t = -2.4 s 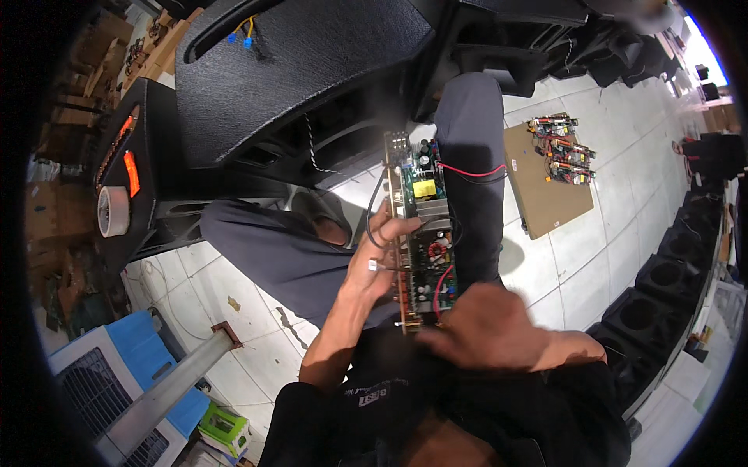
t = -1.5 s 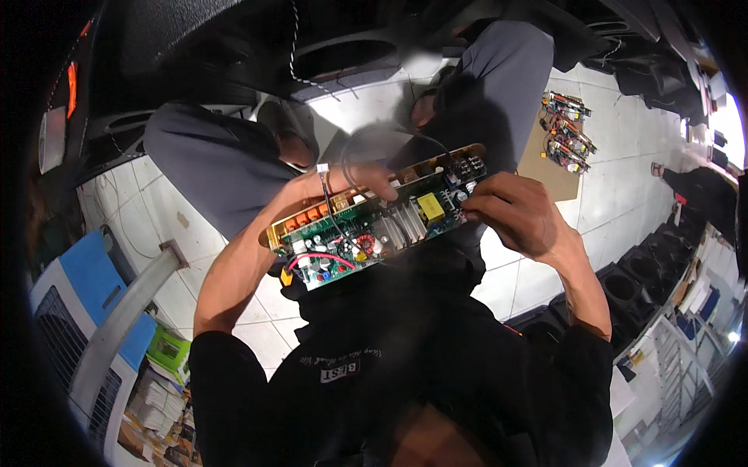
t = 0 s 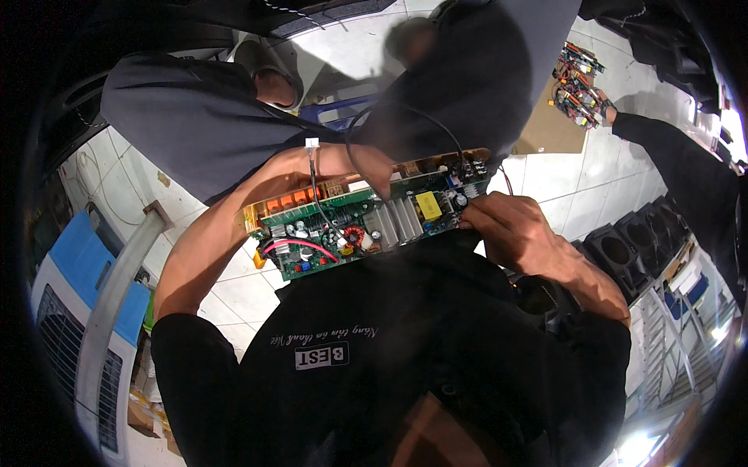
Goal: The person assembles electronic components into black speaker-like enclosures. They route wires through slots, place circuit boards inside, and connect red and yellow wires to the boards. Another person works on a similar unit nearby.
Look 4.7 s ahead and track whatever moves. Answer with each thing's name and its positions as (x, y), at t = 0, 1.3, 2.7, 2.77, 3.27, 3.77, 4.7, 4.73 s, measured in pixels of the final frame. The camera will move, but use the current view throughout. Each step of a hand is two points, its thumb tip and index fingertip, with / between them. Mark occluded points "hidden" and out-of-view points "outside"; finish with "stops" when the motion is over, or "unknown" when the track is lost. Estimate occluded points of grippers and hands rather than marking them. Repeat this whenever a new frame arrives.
amplifier circuit board with gold control panel: (368, 217) (438, 171) (357, 158) (346, 137) hidden hidden hidden hidden
red and black wire with white connector: (506, 182) (521, 67) (538, 80) (537, 80) (532, 80) (532, 83) (507, 77) (507, 77)
left hand: (365, 198)/(395, 194) (411, 127)/(424, 111) (351, 202)/(389, 106) (331, 194)/(372, 67) unknown
right hand: (474, 228)/(465, 213) (528, 77)/(526, 70) (539, 87)/(538, 81) (540, 87)/(538, 81) (535, 87)/(533, 82) (535, 91)/(533, 84) (510, 86)/(508, 80) (509, 84)/(507, 79)

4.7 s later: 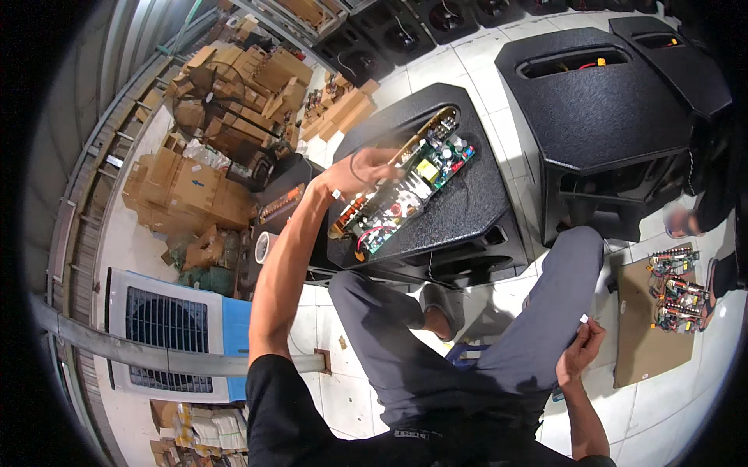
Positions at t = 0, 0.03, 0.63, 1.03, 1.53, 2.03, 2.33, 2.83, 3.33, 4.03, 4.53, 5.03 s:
red and black wire with white connector: (583, 320) (583, 320) (593, 318) (629, 305) (440, 307) (452, 304) (439, 294) (456, 312) (452, 315) (449, 307) (421, 306) (435, 316)
left hand: (397, 176)/(404, 169) (397, 171)/(402, 166) (339, 166)/(350, 165) (379, 263)/(385, 251) (434, 310)/(437, 293) (439, 300)/(439, 283) (390, 261)/(393, 249) (420, 266)/(434, 255) (444, 304)/(455, 299) (451, 318)/(454, 288) (412, 311)/(421, 292) (420, 320)/(426, 305)
right hand: (584, 327)/(585, 322) (584, 326)/(585, 321) (593, 326)/(593, 320) (631, 312)/(633, 307) (447, 317)/(440, 303) (457, 315)/(451, 295) (483, 319)/(489, 301) (497, 331)/(504, 308) (577, 110)/(595, 74) (529, 315)/(544, 285) (528, 309)/(536, 281) (426, 346)/(439, 316)

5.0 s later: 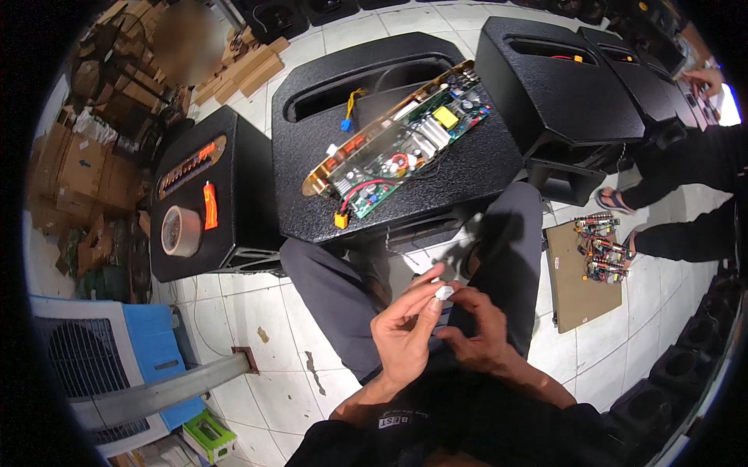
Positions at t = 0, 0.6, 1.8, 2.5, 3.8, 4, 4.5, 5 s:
red and black wire with white connector: (446, 293) (439, 297) (453, 301) (451, 309) (454, 299) (457, 294) (459, 300) (397, 295)
left hand: (436, 301)/(440, 282) (437, 302)/(424, 279) (452, 307)/(453, 297) (457, 308)/(456, 301) (451, 297)/(439, 277) (456, 301)/(448, 282) (452, 307)/(441, 296) (332, 273)/(333, 269)
right hand: (433, 329)/(447, 292) (440, 318)/(444, 300) (556, 270)/(554, 278) (672, 70)/(672, 78) (451, 310)/(455, 292) (462, 303)/(466, 293) (466, 303)/(464, 294) (438, 314)/(435, 303)

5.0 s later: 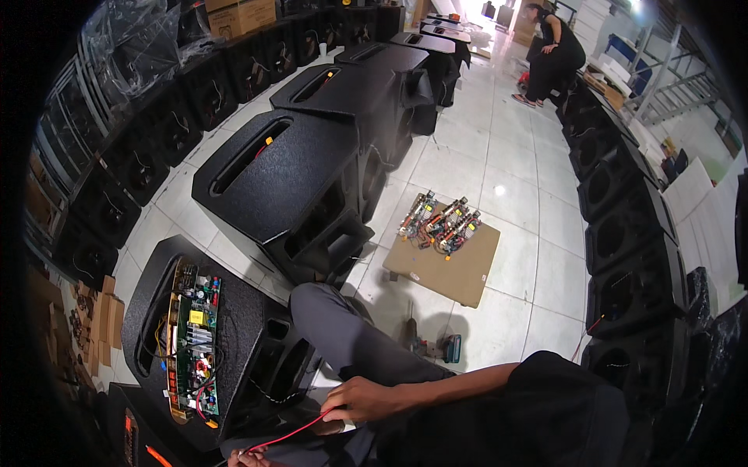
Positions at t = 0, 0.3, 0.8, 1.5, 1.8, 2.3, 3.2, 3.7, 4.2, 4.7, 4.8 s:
red and black wire with white connector: (289, 434) (289, 436) (300, 434) (285, 440) (283, 435) (275, 439) (285, 418) (315, 431) (287, 427) (291, 418) (284, 427)
left hand: (238, 454)/(238, 451) (241, 457)/(241, 453) (249, 446)/(250, 442) (251, 443)/(252, 438) (252, 437)/(252, 436) (261, 438)/(260, 437) (286, 419)/(283, 414) (313, 433)/(314, 427) (285, 429)/(282, 424) (289, 414)/(289, 412) (285, 409)/(286, 407)
right hand: (330, 421)/(324, 415) (329, 419)/(324, 414) (337, 415)/(330, 412) (402, 274)/(408, 254) (371, 232)/(368, 214) (270, 190)/(273, 175) (334, 154)/(327, 150) (340, 175)/(328, 172) (287, 204)/(286, 196) (294, 202)/(292, 191) (276, 214)/(271, 202)

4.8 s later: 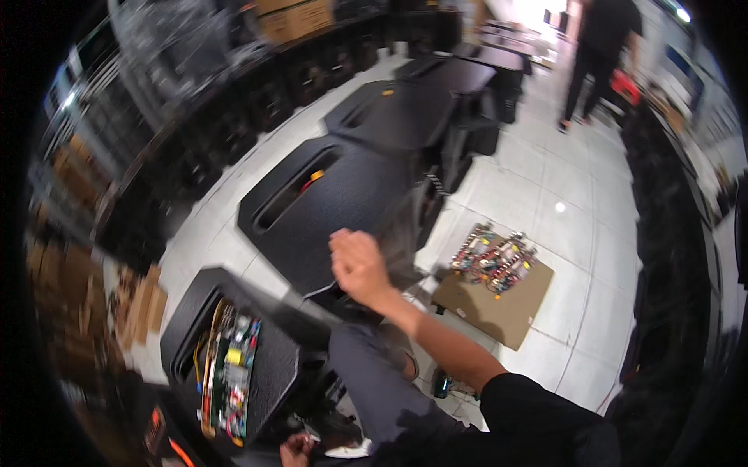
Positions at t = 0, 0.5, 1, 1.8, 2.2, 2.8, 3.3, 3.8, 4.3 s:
red and black wire with white connector: (307, 441) hidden hidden (347, 446) outside (332, 449) (327, 432) (285, 287) (209, 248)
left hand: (313, 427)/(315, 424) (335, 416)/(332, 416) (300, 464)/(297, 453) unknown
right hand: (339, 256)/(335, 243) (387, 216)/(377, 208) (360, 250)/(354, 247) (335, 444)/(350, 443) (319, 466)/(320, 465) (335, 450)/(335, 451) (342, 425)/(338, 426) (203, 207)/(217, 203) (207, 244)/(209, 244)

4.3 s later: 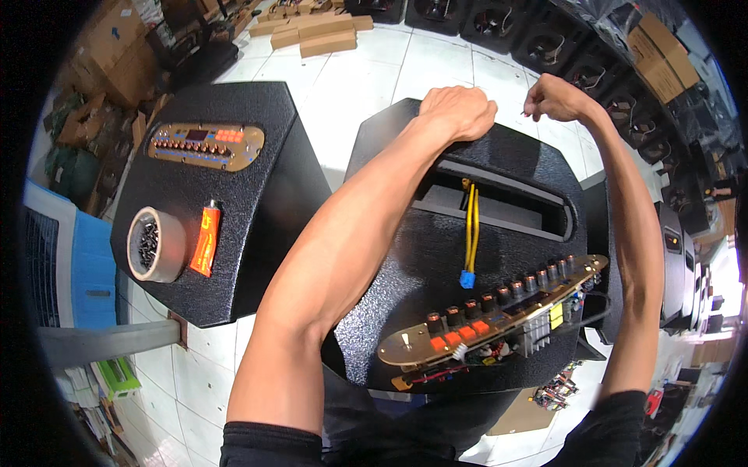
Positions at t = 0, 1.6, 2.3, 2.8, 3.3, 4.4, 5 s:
red and black wire with white connector: (525, 113) hidden hidden hidden hidden hidden (514, 201)
left hand: (492, 107)/(469, 115) (504, 117)/(495, 109) (498, 114)/(488, 105) (504, 111)/(491, 103) (508, 112)/(493, 102) (512, 121)/(487, 116) (513, 119)/(483, 113)
right hand: (531, 110)/(529, 113) (518, 113)/(507, 101) (519, 108)/(510, 99) (516, 103)/(507, 97) (529, 107)/(527, 117) (480, 198)/(481, 199) (521, 223)/(524, 225)

